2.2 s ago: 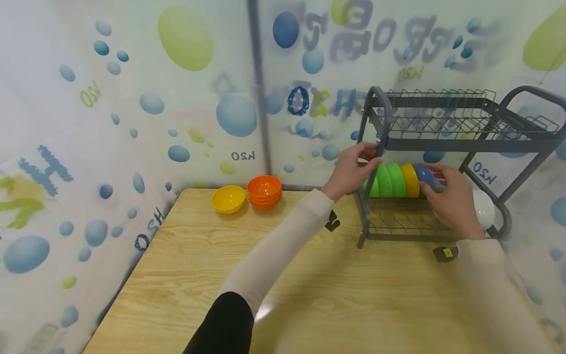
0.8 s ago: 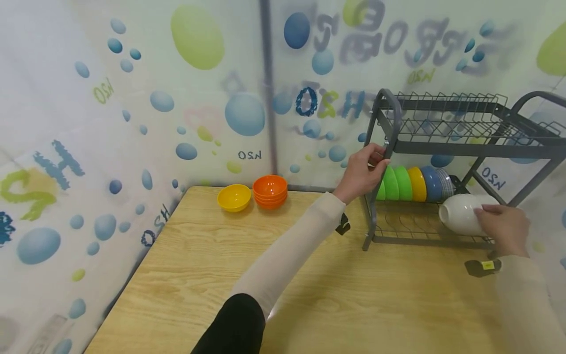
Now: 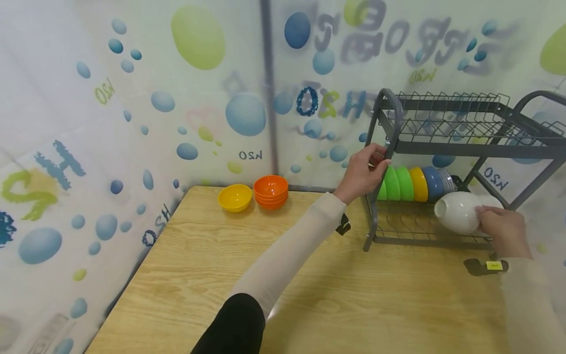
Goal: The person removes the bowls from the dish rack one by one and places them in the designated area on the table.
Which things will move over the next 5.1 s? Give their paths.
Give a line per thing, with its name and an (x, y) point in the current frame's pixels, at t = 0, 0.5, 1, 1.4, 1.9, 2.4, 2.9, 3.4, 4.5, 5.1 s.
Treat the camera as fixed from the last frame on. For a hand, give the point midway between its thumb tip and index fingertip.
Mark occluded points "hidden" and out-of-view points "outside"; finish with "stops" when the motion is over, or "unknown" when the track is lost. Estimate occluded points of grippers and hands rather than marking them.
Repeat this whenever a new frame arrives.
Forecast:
white bowl: (455, 212) (445, 203) (431, 194) (422, 193) (415, 198) (399, 197) (375, 200) (351, 203) (325, 184) (317, 185)
left hand: (385, 158) (385, 158) (385, 158) (385, 158) (375, 163) (364, 181) (359, 211) (338, 222) (319, 200) (314, 200)
right hand: (479, 209) (463, 200) (445, 194) (437, 196) (431, 201) (411, 207) (383, 214) (362, 218) (383, 166) (381, 162)

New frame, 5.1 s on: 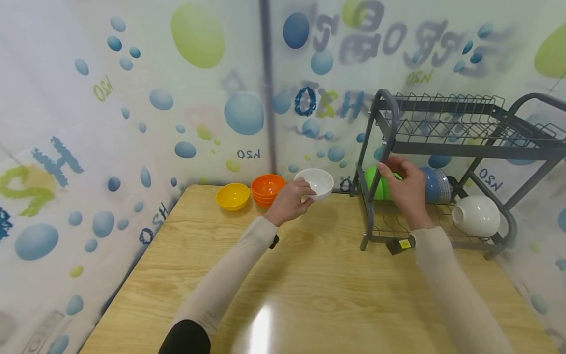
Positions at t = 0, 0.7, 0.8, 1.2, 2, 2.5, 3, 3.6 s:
white bowl: (314, 184) (309, 194) (308, 195) stops
left hand: (311, 199) (305, 205) (304, 206) (303, 208) (315, 201) (343, 188) (370, 171) (385, 158)
right hand: (378, 162) (377, 163) (377, 163) (377, 163) (378, 163) (378, 163) (382, 163) (427, 170)

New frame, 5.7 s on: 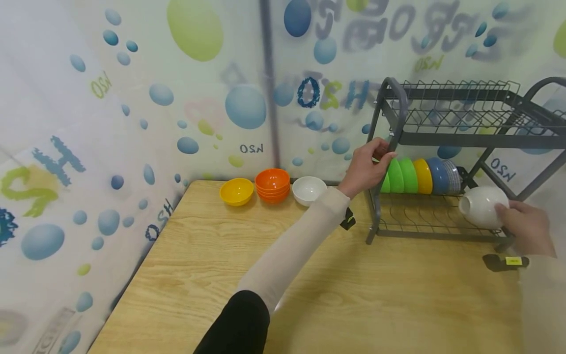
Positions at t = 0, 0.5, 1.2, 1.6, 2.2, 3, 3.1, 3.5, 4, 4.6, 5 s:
white bowl: (484, 207) (471, 203) (445, 190) (428, 191) (405, 197) (372, 200) (367, 201) (351, 205) (345, 199) (330, 185) (321, 178)
left hand: (390, 152) (390, 153) (389, 153) (389, 153) (388, 153) (366, 206) (360, 213) (343, 225) (338, 219) (327, 202) (320, 193)
right hand: (500, 204) (492, 197) (454, 191) (435, 194) (412, 205) (374, 215) (370, 216) (358, 221) (350, 216) (374, 176) (389, 157)

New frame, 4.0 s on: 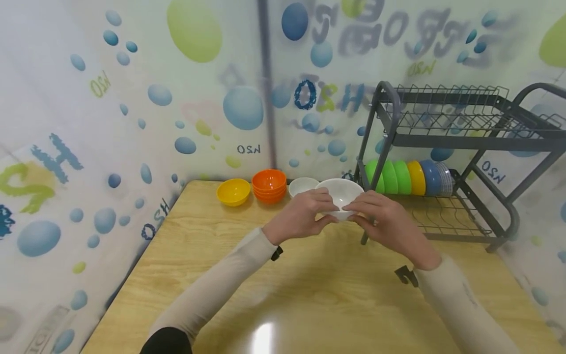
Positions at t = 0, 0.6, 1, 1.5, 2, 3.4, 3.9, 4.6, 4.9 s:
white bowl: (341, 198) (326, 184) (317, 178) (313, 174) (308, 183) stops
left hand: (333, 218) (323, 202) (316, 193) (313, 185) (309, 195) (314, 194) (333, 183) (376, 154) (388, 147)
right hand: (345, 215) (369, 176) (383, 158) (378, 156) (378, 157) (378, 158) (378, 158) (387, 154) (384, 163)

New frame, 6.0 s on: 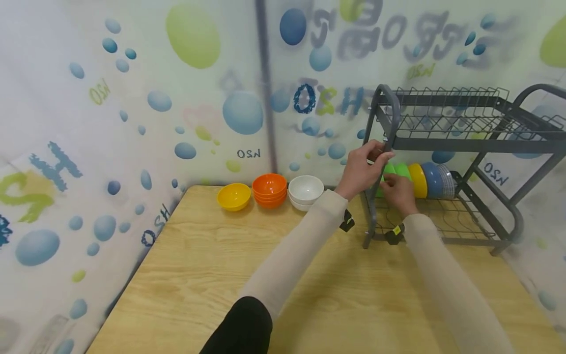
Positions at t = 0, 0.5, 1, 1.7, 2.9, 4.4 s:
green bowl: (380, 185) (382, 182) (385, 182) (391, 177) (403, 187) (354, 202)
left hand: (387, 153) (387, 153) (386, 154) (387, 153) (386, 154) (347, 222)
right hand: (378, 179) (385, 179) (392, 179) (400, 178) (417, 196) (367, 218)

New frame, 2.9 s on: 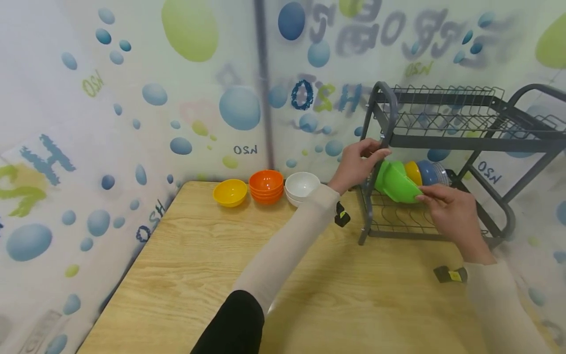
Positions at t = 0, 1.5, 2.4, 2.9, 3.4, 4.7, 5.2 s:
green bowl: (401, 185) (351, 198) (318, 187) (277, 190) (263, 208) (264, 220) (261, 220)
left hand: (383, 151) (344, 219) (310, 206) (273, 208) (259, 226) (265, 234) (278, 222)
right hand: (414, 193) (364, 215) (361, 184) (380, 157) (376, 152) stops

